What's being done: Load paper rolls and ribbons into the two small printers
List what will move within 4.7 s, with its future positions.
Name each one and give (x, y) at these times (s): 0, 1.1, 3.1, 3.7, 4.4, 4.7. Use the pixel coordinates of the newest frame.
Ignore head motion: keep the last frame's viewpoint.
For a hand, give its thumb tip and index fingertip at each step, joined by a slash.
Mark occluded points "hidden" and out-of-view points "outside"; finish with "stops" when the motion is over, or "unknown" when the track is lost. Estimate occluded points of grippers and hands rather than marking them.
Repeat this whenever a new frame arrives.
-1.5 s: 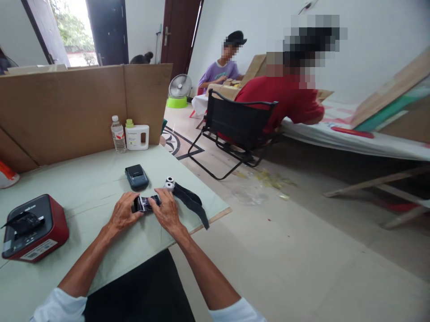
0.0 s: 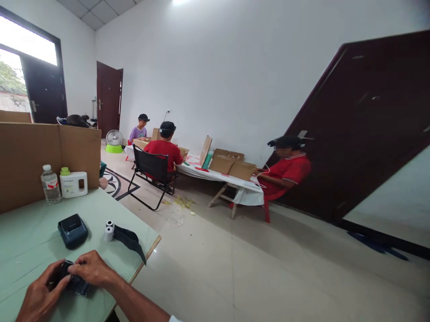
black printed roll: (69, 276) (69, 273) hidden (82, 253) (85, 257) (85, 257)
left hand: (68, 274)/(67, 263) (69, 274)/(67, 262) (75, 277)/(71, 263) (73, 278)/(72, 268) (53, 314)/(62, 292) outside/(55, 305)

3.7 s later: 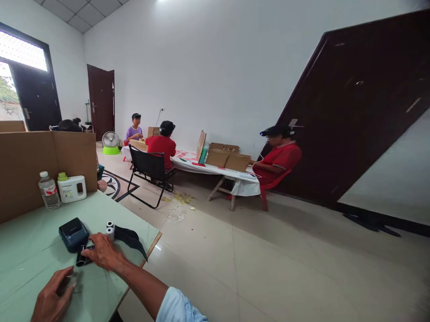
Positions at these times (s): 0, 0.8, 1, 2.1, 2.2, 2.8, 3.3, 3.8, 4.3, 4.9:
small dark blue printer: (74, 234) (74, 234) (74, 234) (66, 242) (58, 249) (23, 321) stops
black printed roll: (83, 257) (87, 261) (88, 260) (90, 265) stops
left hand: (76, 282)/(74, 273) (58, 320)/(66, 297) outside/(60, 311) (69, 263)/(64, 252) (61, 272)/(56, 259) outside outside/(14, 305) outside/(20, 297) outside outside/(16, 303)
right hand: (81, 256)/(86, 242) (91, 274)/(87, 268) (95, 264)/(90, 263) (76, 242)/(78, 242) (71, 249)/(71, 247) (46, 317)/(45, 304) outside/(43, 292) outside/(40, 290) stops

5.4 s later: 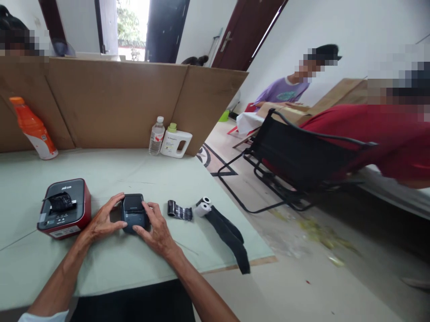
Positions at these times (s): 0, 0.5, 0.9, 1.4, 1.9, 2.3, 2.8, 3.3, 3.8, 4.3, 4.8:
left hand: (128, 222)/(126, 195) (126, 220)/(125, 193) (128, 225)/(128, 201) (129, 227)/(130, 214) (129, 227)/(124, 204) (120, 207)/(123, 208) (123, 207)/(121, 206) (122, 207)/(123, 200) (122, 209)/(125, 198) (122, 208)/(125, 197) (125, 208)/(131, 195)

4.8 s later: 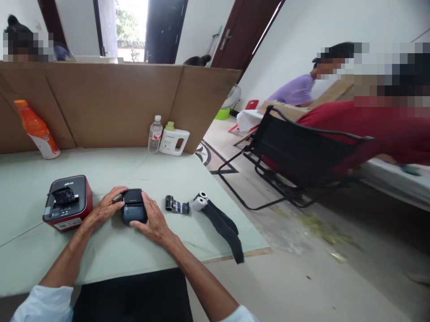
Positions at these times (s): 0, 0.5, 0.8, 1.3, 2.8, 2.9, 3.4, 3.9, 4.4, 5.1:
black printed roll: (177, 206) (177, 206) (177, 206) (177, 206) (177, 206) (177, 206) (177, 206) (167, 202) (163, 203) (161, 205)
white paper roll with printed end: hidden hidden hidden hidden (142, 192) (153, 196) (177, 215) (170, 216) stops
left hand: (123, 204)/(129, 191) (124, 196)/(129, 188) (125, 192)/(130, 187) (125, 182)/(129, 183) (129, 182)/(130, 181) stops
right hand: (131, 223)/(141, 192) (137, 214)/(143, 191) (138, 212)/(140, 194) (134, 212)/(133, 202) (152, 191)/(147, 192) (163, 195)/(159, 196) (183, 204)/(180, 201) (164, 201)/(163, 194) (163, 204)/(159, 194) (159, 203)/(164, 192)

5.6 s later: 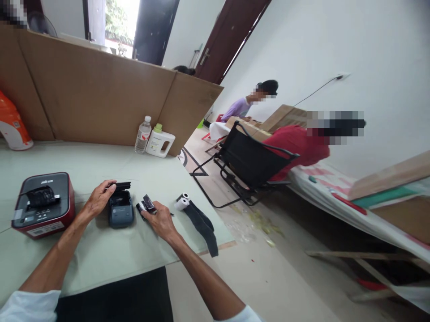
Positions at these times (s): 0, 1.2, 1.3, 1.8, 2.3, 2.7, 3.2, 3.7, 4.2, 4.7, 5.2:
black printed roll: (145, 207) (121, 205) (121, 205) (121, 205) (120, 209) (121, 212) (124, 212) hidden hidden hidden hidden
left hand: (116, 185)/(118, 183) (116, 184)/(118, 183) (116, 184)/(118, 183) (117, 184)/(118, 182) (117, 187)/(118, 184) (115, 201)/(117, 190) (116, 198)/(116, 190) (116, 201)/(118, 192) (116, 202)/(118, 193) (116, 202)/(116, 189) (114, 226)/(118, 198)
right hand: (143, 210)/(145, 211) (128, 203)/(118, 202) (127, 202)/(118, 202) (126, 203)/(117, 204) (124, 218)/(116, 208) (125, 220)/(118, 207) (121, 228)/(123, 209) (130, 205)/(125, 194) (131, 207)/(126, 195) (132, 208)/(128, 194) (128, 210)/(124, 197)

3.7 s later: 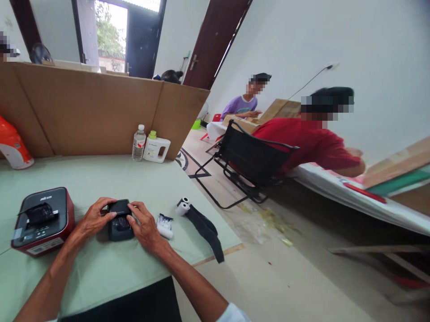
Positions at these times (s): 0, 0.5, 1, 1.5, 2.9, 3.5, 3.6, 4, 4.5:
small dark blue printer: (120, 221) (120, 221) (120, 220) (119, 220) (114, 212) (112, 211) (113, 213) stops
left hand: (115, 213)/(117, 203) (116, 214)/(117, 204) (116, 213)/(115, 200) (115, 238)/(118, 209) (110, 222)/(116, 201) (113, 221)/(117, 200) (113, 224)/(118, 201) (113, 231)/(119, 202) (112, 227)/(120, 201)
right hand: (129, 216)/(124, 205) (130, 218)/(125, 206) (131, 218)/(127, 204) (128, 220)/(124, 208) (111, 225)/(119, 211) (106, 219)/(113, 212) (107, 218)/(113, 211) (109, 219)/(115, 218) (117, 219)/(118, 214)

